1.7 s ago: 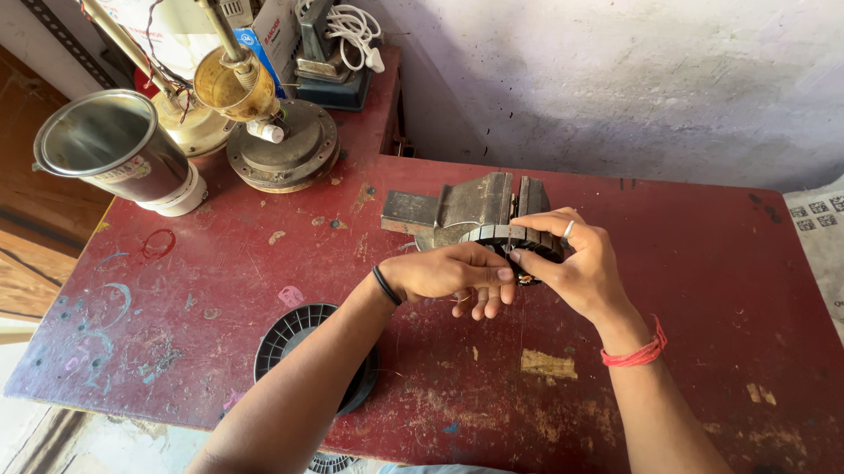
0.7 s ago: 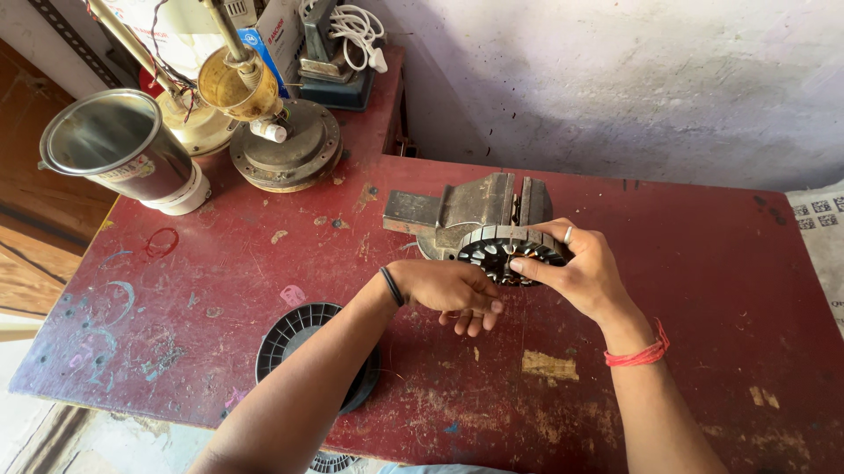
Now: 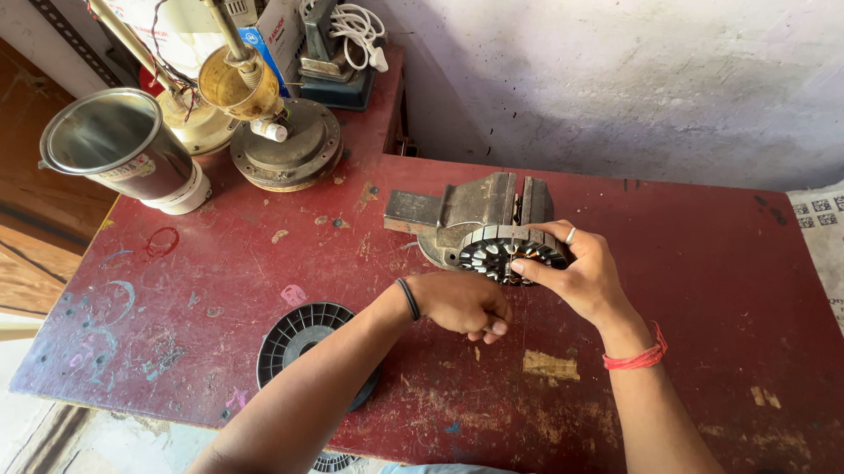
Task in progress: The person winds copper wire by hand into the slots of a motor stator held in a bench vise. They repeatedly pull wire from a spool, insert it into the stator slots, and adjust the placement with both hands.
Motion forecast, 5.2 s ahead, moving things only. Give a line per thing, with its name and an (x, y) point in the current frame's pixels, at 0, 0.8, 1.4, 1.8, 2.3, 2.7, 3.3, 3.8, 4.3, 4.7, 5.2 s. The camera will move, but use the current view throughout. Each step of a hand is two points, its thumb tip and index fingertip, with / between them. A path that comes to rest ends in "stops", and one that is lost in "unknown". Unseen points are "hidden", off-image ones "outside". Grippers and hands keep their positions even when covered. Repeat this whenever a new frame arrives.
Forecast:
black plastic spool of copper wire: (315, 355) (315, 355) (315, 355) (314, 353) (295, 320) stops
thin copper wire strand: (508, 290) (510, 296) hidden hidden hidden hidden (492, 295) (493, 291) (476, 313) (489, 303) (495, 327)
left hand: (509, 329)/(482, 343) (512, 353)/(489, 359) (422, 377)/(435, 294) (333, 415)/(349, 291) (496, 271)/(491, 193) (493, 293)/(494, 263) (487, 288)/(493, 270) (466, 259)/(492, 251) (470, 265)/(463, 262) (489, 340)/(460, 314) (490, 406)/(494, 406)
right hand: (517, 265)/(519, 236) (522, 256)/(523, 241) (523, 254)/(525, 241) (524, 258)/(527, 243) (519, 265)/(524, 244) (511, 287)/(509, 268) (510, 293)/(508, 274) (506, 289)/(505, 269) (489, 304)/(486, 288) (515, 308)/(509, 284) (514, 316)/(510, 298)

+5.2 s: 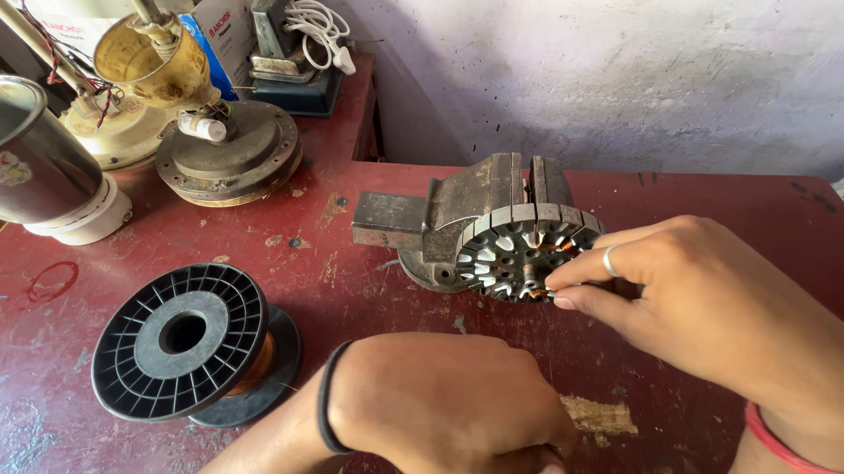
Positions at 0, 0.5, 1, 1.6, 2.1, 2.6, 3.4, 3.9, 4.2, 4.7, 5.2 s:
thin copper wire strand: (538, 323) (553, 223) (557, 217) (564, 232) (557, 232) (542, 226) (537, 255) (535, 265) (534, 278) (540, 282) (539, 291)
left hand: outside (552, 200)/(543, 260) (545, 192)/(528, 243) (561, 239)/(549, 272) (555, 231)/(536, 276) (540, 230)/(522, 270) (535, 279)/(500, 318) (530, 319)/(490, 338) (518, 346)/(480, 359) (516, 352)/(514, 359) (513, 368)/(513, 370)
right hand: (561, 309)/(548, 281) (583, 273)/(570, 231) (599, 228)/(601, 217) (599, 237)/(583, 209) (581, 253)/(572, 194) (560, 252)/(549, 193) (556, 276)/(541, 234) (543, 276)/(530, 247) (544, 277)/(525, 221) (546, 267)/(537, 203) (543, 261)/(539, 195)

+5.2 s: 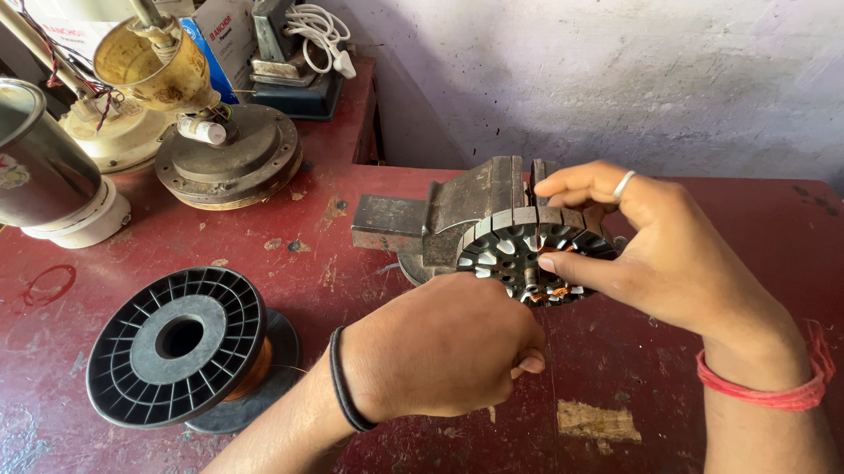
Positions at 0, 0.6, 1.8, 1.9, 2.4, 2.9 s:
thin copper wire strand: (541, 296) (538, 304) hidden hidden (526, 265) (537, 321)
left hand: (514, 374)/(514, 375) (540, 409)/(511, 412) (532, 234)/(542, 193) (531, 232)/(543, 194) (528, 234)/(546, 194) (528, 245)/(547, 212)
right hand: (545, 265)/(541, 199) (554, 261)/(558, 188) (529, 325)/(511, 279) (523, 333)/(516, 285) (532, 303)/(525, 276) (544, 405)/(538, 405)

